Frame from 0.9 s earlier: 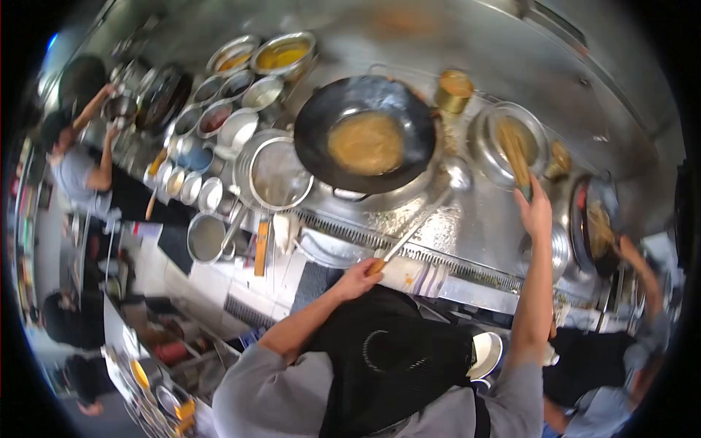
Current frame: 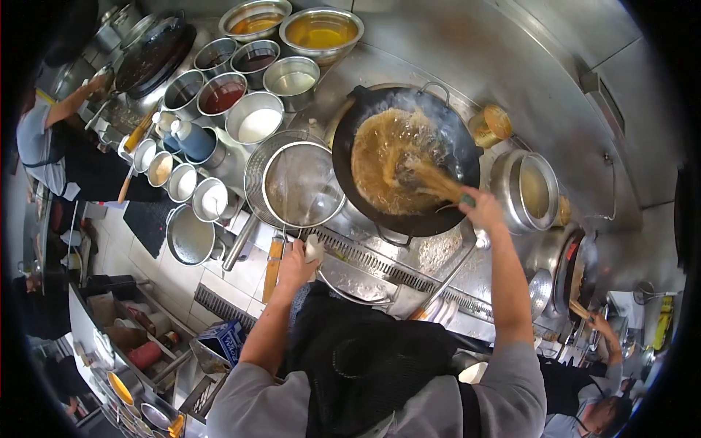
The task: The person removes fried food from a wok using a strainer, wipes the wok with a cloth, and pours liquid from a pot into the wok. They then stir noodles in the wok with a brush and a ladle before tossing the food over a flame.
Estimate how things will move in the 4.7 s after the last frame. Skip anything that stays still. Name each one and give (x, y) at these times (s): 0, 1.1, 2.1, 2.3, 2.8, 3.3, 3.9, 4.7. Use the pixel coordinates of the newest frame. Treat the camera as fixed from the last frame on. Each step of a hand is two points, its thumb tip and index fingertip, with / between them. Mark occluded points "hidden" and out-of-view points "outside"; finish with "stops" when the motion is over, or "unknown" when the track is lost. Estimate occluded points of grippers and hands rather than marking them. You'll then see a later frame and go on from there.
black wok: (406, 161) (406, 162) (406, 166) (406, 167) (421, 166) (475, 174) (428, 157) (408, 162)
bamboo wok brush: (444, 186) (451, 171) (482, 287) (469, 319) (457, 218) (508, 215) (493, 199) (429, 276)
steel ladle with wooden handle: (451, 274) (451, 274) (451, 274) (451, 274) (451, 274) (451, 274) (451, 274) (469, 269)
white cloth: (313, 251) (388, 239) (387, 244) (389, 253) (414, 272) (429, 267) (393, 240) (307, 253)
left hand: (315, 257)/(300, 243) (394, 231)/(391, 225) (395, 235)/(393, 227) (395, 241)/(391, 231) (418, 262)/(404, 250) (432, 269)/(431, 248) (396, 231)/(385, 217) (310, 255)/(302, 241)
right hand: (454, 201)/(456, 183) (451, 189)/(457, 170) (478, 310)/(489, 302) (464, 335)/(475, 331) (480, 243)/(468, 226) (527, 240)/(515, 229) (488, 230)/(502, 218) (452, 285)/(472, 280)

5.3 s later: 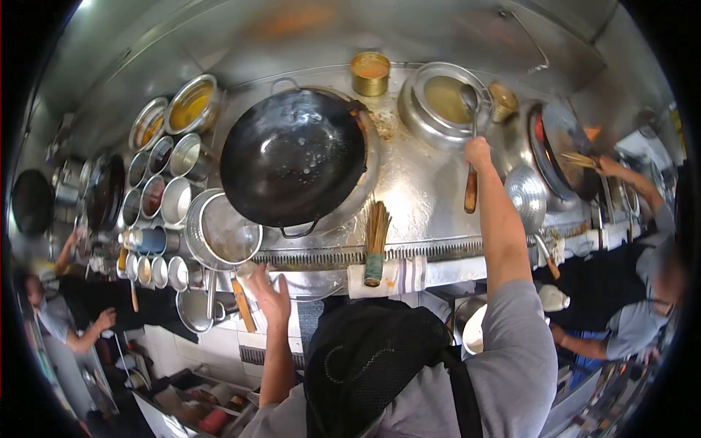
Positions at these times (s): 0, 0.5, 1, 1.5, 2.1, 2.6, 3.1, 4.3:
bamboo wok brush: (376, 243) (376, 243) (376, 243) (376, 243) (376, 243) (376, 243) (376, 243) (304, 156)
steel ladle with wooden handle: (474, 140) (476, 154) (405, 179) (476, 136) (465, 145) (364, 196) (272, 234) (234, 215)
left hand: (279, 274)/(262, 262) (315, 232)/(306, 228) (341, 149)/(336, 148) (296, 169)/(298, 160) (343, 216)/(341, 212) (248, 305)/(240, 301) (273, 281)/(265, 260) (218, 254)/(215, 240)
right hand: (467, 138)/(469, 145) (477, 147)/(472, 155) (415, 189)/(408, 190) (472, 140)/(478, 139) (469, 136)/(459, 144) (362, 197)/(363, 200) (324, 218)/(335, 204) (312, 173)/(315, 148)

